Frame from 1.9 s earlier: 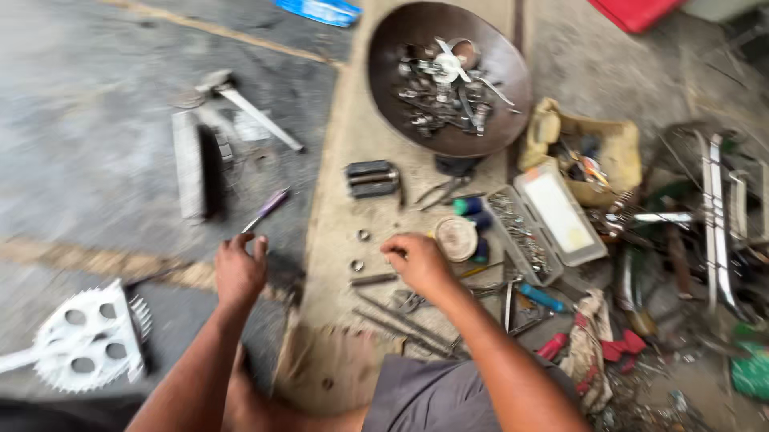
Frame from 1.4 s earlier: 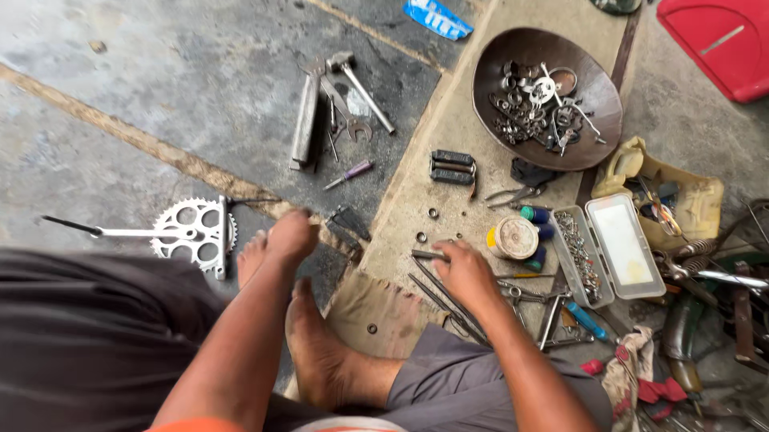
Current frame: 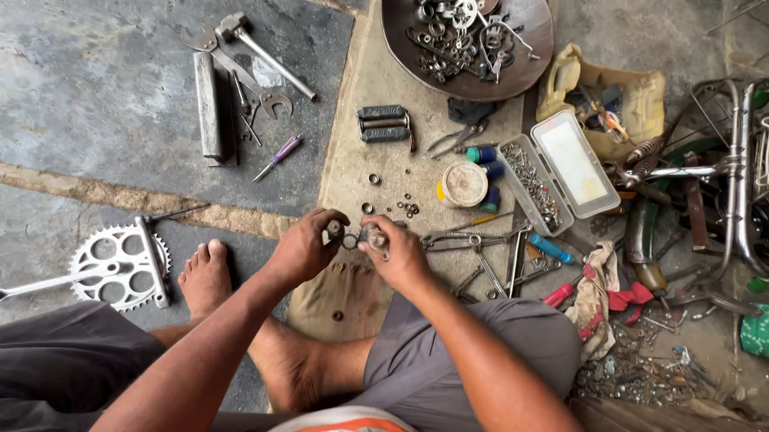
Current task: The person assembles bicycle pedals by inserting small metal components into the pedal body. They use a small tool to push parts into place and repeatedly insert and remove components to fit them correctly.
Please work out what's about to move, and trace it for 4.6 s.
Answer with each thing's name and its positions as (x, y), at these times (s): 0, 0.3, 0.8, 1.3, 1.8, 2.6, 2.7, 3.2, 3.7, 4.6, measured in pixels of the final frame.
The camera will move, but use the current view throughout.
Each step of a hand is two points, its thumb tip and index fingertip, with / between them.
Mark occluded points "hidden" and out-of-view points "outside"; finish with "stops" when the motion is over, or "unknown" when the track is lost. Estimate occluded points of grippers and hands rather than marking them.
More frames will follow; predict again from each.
small metal bearing cup: (374, 179) (374, 179) (374, 179) (374, 179) (374, 179) (374, 179) (376, 178) (376, 188) (338, 253) hidden
left hand: (339, 241)/(342, 222) (324, 249)/(327, 230) (324, 239)/(328, 226) (323, 235)/(328, 218) (325, 230)/(330, 214) (322, 230)/(333, 225) (323, 229)/(332, 223) (330, 227)/(331, 219) (334, 224)/(331, 214) (331, 227)/(336, 216)
right hand: (360, 242)/(366, 221) (357, 251)/(353, 225) (365, 248)/(350, 222) (361, 245)/(355, 218) (364, 249)/(353, 223) (384, 191)/(382, 171) (373, 185)/(372, 161) (372, 192)/(371, 180) (336, 261)/(341, 253) (353, 244)/(351, 243)

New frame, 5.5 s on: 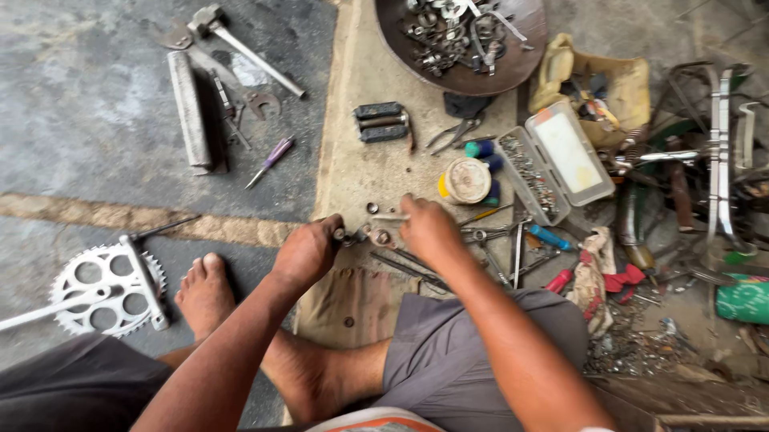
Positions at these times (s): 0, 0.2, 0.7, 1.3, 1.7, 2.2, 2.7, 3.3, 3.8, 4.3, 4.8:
small metal bearing cup: (373, 208) hidden hidden hidden hidden (375, 205) (355, 230) (358, 231) stops
short metal tube: (389, 217) (368, 205) hidden hidden hidden hidden hidden hidden hidden hidden hidden
left hand: (336, 239)/(338, 231) (338, 239)/(340, 228) (336, 238)/(336, 229) (338, 238)/(338, 228) (352, 244)/(349, 231) stops
right hand: (404, 223)/(405, 209) (379, 213)/(381, 197) (354, 237)/(352, 224) (352, 237)/(352, 225) (362, 220)/(360, 203) (372, 210)/(372, 195) (357, 241)/(354, 221) (384, 265)/(368, 216) (391, 242)/(390, 243) (391, 206)/(387, 211) (371, 203)/(376, 203)

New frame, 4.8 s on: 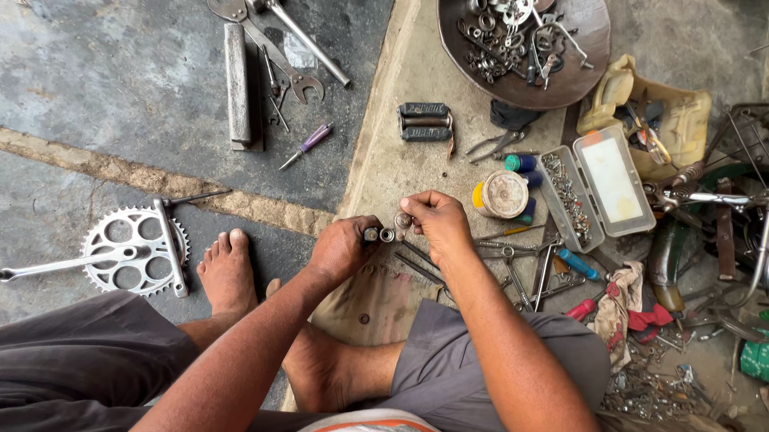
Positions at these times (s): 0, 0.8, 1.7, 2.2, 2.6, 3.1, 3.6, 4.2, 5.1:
right hand: (402, 204)/(407, 204) (416, 217)/(399, 192) (384, 243)/(401, 227) (381, 241)/(396, 229) (383, 239)/(399, 226) (381, 251)/(406, 227) (382, 243)/(404, 225) (389, 246)/(387, 205) (375, 239)/(381, 211)

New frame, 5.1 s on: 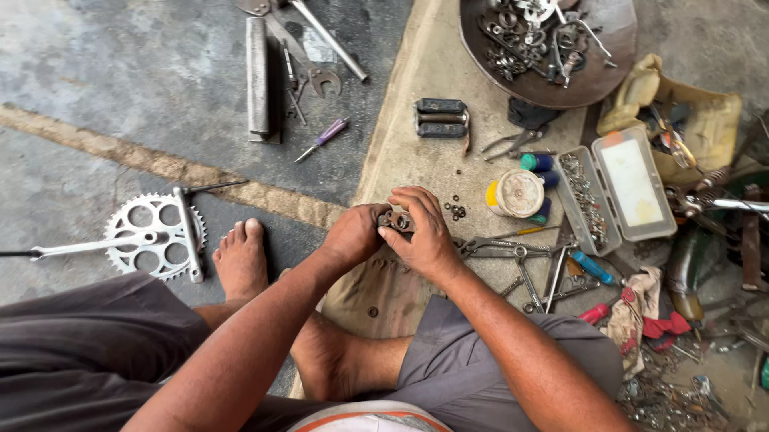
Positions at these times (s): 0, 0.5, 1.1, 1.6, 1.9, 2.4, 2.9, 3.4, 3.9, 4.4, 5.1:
black bicycle pedal with loose end plate: (394, 222) (392, 222) (391, 222) (392, 224) (387, 224) (426, 208) (430, 219) (425, 225) (417, 235) (417, 227) (417, 227)
short metal tube: hidden hidden hidden hidden hidden (430, 208) (428, 222) (426, 225) (421, 242) (426, 230) (411, 230)
left hand: (386, 233)/(387, 218) (391, 234)/(391, 215) (390, 237)/(389, 216) (391, 233)/(389, 216) (387, 234)/(387, 210) (408, 179)/(411, 180) (408, 162)/(427, 194) (428, 198)/(402, 176) (435, 238)/(414, 197) (419, 225)/(400, 191) (435, 245)/(415, 183)
right hand: (386, 232)/(393, 204) (391, 228)/(394, 211) (396, 230)/(395, 213) (395, 231)/(392, 212) (391, 233)/(391, 212) (450, 215)/(445, 189) (459, 234)/(451, 203) (442, 245)/(436, 220) (425, 256)/(427, 248) (428, 254)/(426, 228) (415, 268)/(432, 221)

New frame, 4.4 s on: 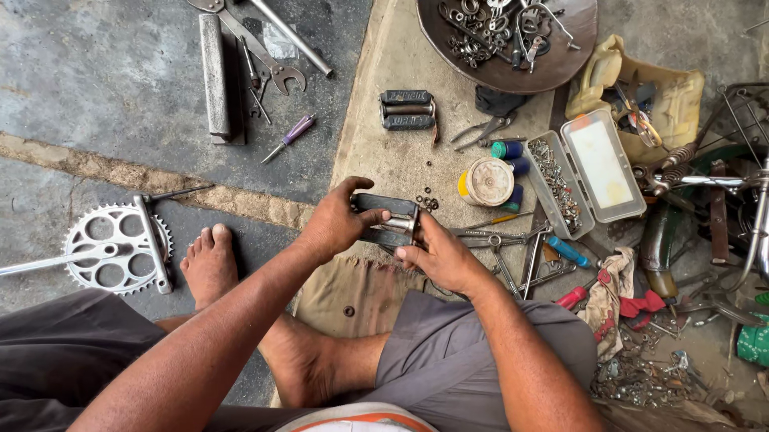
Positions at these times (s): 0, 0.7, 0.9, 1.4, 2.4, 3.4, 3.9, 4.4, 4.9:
black bicycle pedal with loose end plate: (386, 221) (386, 220) (386, 221) (397, 217) (395, 206) (411, 228) (420, 249) (437, 275) (430, 269)
short metal tube: (395, 223) (380, 224) hidden hidden (399, 225) hidden hidden (452, 274) (440, 275)
left hand: (388, 218)/(368, 185) (404, 238)/(381, 176) (402, 242)/(384, 178) (407, 256)/(414, 161) (418, 237)/(403, 174) (426, 218)/(401, 191) (422, 238)/(451, 243) (438, 222)/(484, 270) (419, 244)/(445, 271)
right hand: (398, 247)/(395, 220) (386, 262)/(402, 213) (387, 264)/(406, 210) (420, 239)/(415, 216) (428, 231)/(436, 220) (429, 230)/(422, 196) (454, 234)/(454, 206) (455, 253)/(447, 220) (440, 248)/(434, 229)

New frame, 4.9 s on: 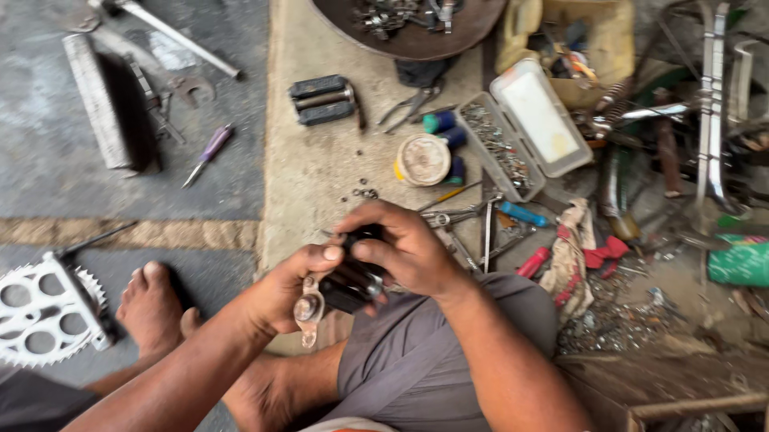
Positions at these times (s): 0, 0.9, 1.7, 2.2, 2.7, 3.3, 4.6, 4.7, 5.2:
black bicycle pedal with loose end plate: (351, 271) (317, 228) (410, 205) (326, 219) (377, 235) (349, 214) (341, 240) (339, 236) (339, 204)
small yellowish oil bottle: (624, 227) (624, 227) (624, 227) hidden hidden (488, 118) (462, 72) stops
left hand: (333, 247)/(376, 266) (332, 218)/(328, 205) (435, 204)/(425, 190) (350, 233)/(342, 204) (395, 260)/(389, 223) (365, 235)/(344, 195) (366, 256)/(347, 219) (364, 253)/(345, 212) (360, 226)/(340, 173)
right hand: (353, 247)/(343, 228) (414, 225)/(410, 205) (701, 281)/(688, 270) (620, 196)/(647, 187) (622, 217)/(627, 215) (485, 124)/(500, 103) (579, 152)/(588, 135) (567, 155)/(572, 142) (577, 191)/(615, 188)

